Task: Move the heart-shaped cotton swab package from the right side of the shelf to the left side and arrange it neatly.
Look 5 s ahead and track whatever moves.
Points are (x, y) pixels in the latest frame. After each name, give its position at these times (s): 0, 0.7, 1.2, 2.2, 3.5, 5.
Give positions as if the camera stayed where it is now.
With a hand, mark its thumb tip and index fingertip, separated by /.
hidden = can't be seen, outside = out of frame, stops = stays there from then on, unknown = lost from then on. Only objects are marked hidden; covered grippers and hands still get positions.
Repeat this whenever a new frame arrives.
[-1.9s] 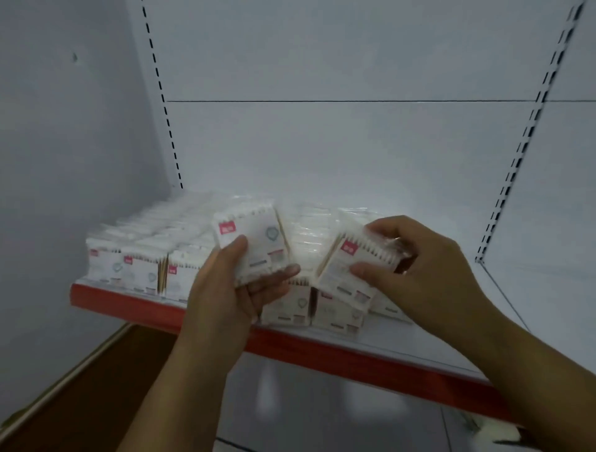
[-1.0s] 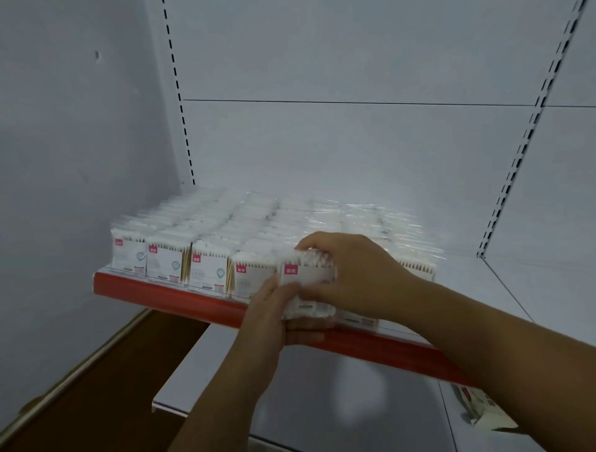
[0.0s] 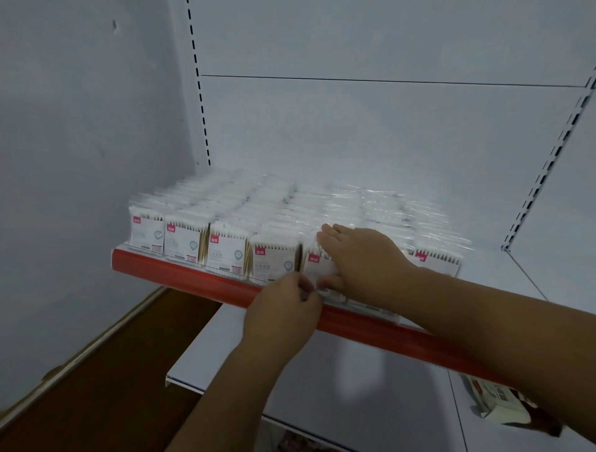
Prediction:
left hand: (315, 283)/(315, 282) (434, 152)/(418, 138) outside unknown
right hand: (311, 277)/(312, 230) (476, 217)/(476, 179) outside unknown

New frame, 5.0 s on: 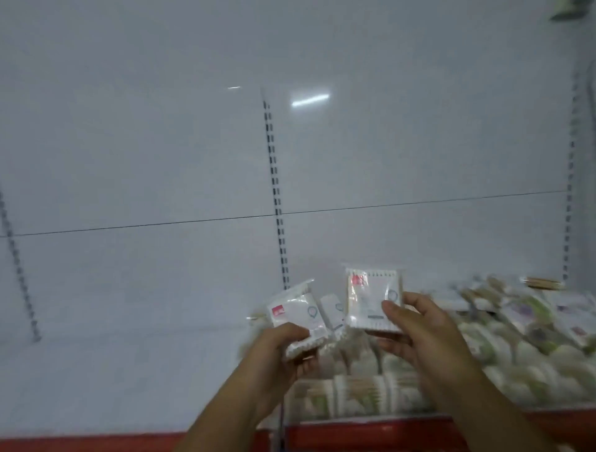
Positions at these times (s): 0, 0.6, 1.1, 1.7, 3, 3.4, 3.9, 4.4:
white cotton swab pack with heart logo: (298, 319) outside outside outside outside outside outside outside
white cotton swab pack with heart logo: (332, 315) outside outside outside outside hidden hidden hidden
white cotton swab pack with heart logo: (374, 299) outside outside outside hidden hidden hidden hidden
left hand: (315, 353)/(315, 336) outside outside outside outside outside outside outside
right hand: (378, 307)/(378, 302) outside outside outside outside outside outside outside

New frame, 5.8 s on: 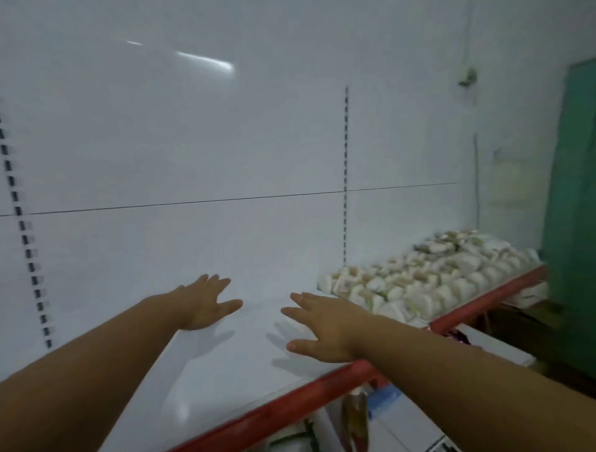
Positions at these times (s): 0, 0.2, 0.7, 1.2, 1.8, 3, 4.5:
white cotton swab pack with heart logo: hidden hidden hidden hidden (482, 238) (494, 233) (405, 264)
white cotton swab pack with heart logo: hidden hidden hidden hidden (491, 249) (437, 223) (382, 288)
left hand: (240, 300)/(229, 275) (353, 304)/(337, 277) (434, 269)/(423, 253) (459, 252)/(453, 247) (456, 241)/(448, 230) (458, 219)/(455, 218) (393, 264)/(385, 266)
right hand: (286, 341)/(280, 300) (397, 336)/(382, 297) (475, 308)/(462, 282) (498, 260)/(492, 246) (500, 243)/(497, 234) (496, 234)/(496, 224) (404, 269)/(406, 246)

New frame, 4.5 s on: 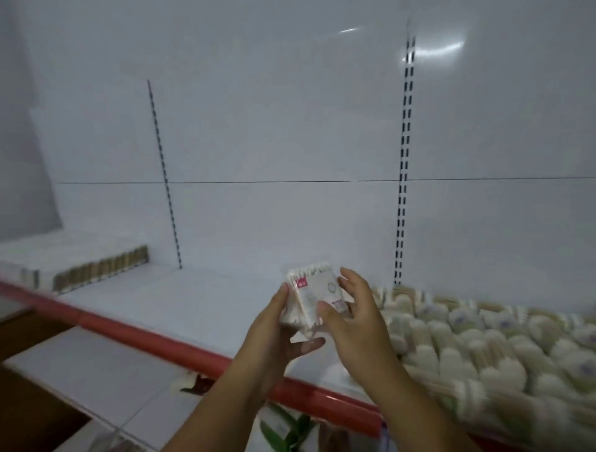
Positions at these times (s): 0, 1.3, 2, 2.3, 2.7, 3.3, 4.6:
white cotton swab pack with heart logo: (319, 294) (144, 250) (137, 247) (137, 247) (137, 247) hidden hidden
white cotton swab pack with heart logo: (293, 309) (101, 267) (134, 259) (134, 262) (142, 267) (138, 265) (132, 251)
white cotton swab pack with heart logo: hidden hidden hidden (141, 245) (153, 234) (136, 249) hidden
left hand: (293, 285)/(318, 288) (100, 262)/(107, 263) (133, 256)/(142, 254) (134, 261)/(142, 258) (140, 265)/(134, 274) (139, 267)/(139, 266) (136, 266)/(135, 245)
right hand: (319, 300)/(333, 270) (146, 257)/(151, 255) (157, 253)/(155, 256) (141, 241)/(141, 247) (155, 220)/(156, 221) (141, 245)/(144, 242) (139, 251)/(145, 241)

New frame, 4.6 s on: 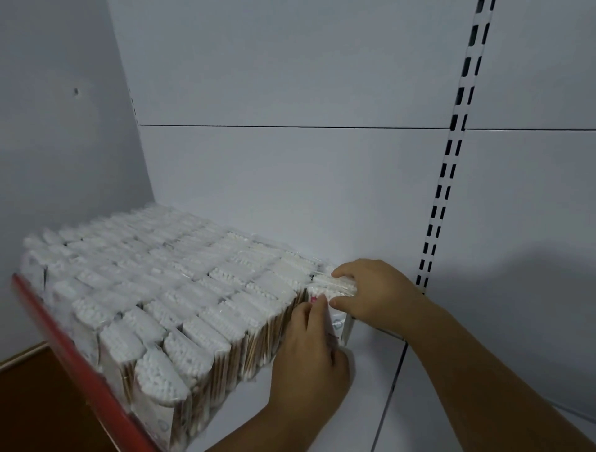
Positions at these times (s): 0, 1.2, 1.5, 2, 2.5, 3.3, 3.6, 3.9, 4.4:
left hand: (333, 339)/(325, 284) (488, 382)/(484, 358) unknown
right hand: (327, 293)/(328, 265) outside unknown

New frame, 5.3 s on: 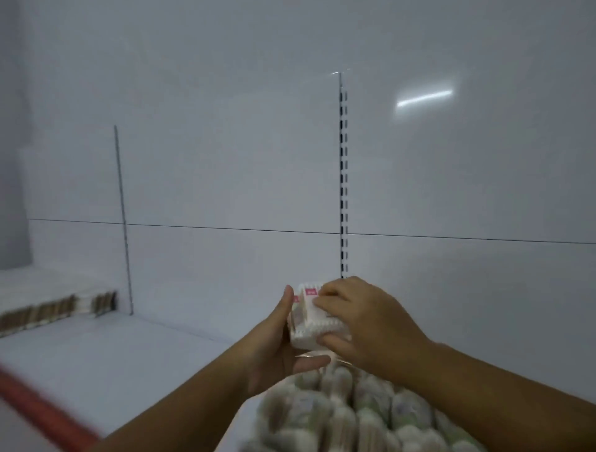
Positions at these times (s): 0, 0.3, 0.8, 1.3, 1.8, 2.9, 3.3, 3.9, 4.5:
white cotton swab pack with heart logo: (297, 317) (145, 343) (60, 347) (27, 333) (63, 322) (65, 320) (71, 311) (68, 315) hidden
white cotton swab pack with heart logo: (321, 312) (154, 341) (79, 323) (74, 310) (67, 294) hidden hidden (71, 309) hidden
left hand: (297, 291)/(326, 309) (150, 355)/(169, 337) (50, 335)/(60, 334) (13, 320)/(15, 322) (49, 312)/(60, 307) (48, 318)/(62, 299) (50, 313)/(54, 289) (58, 314)/(64, 294) (67, 297)/(79, 295)
right hand: (316, 339)/(315, 306) (168, 323)/(175, 294) (89, 326)/(103, 309) (79, 313)/(88, 301) (80, 279)/(80, 280) (55, 306)/(62, 302) (63, 302)/(66, 298) (77, 304)/(83, 306) (85, 315)/(103, 305)

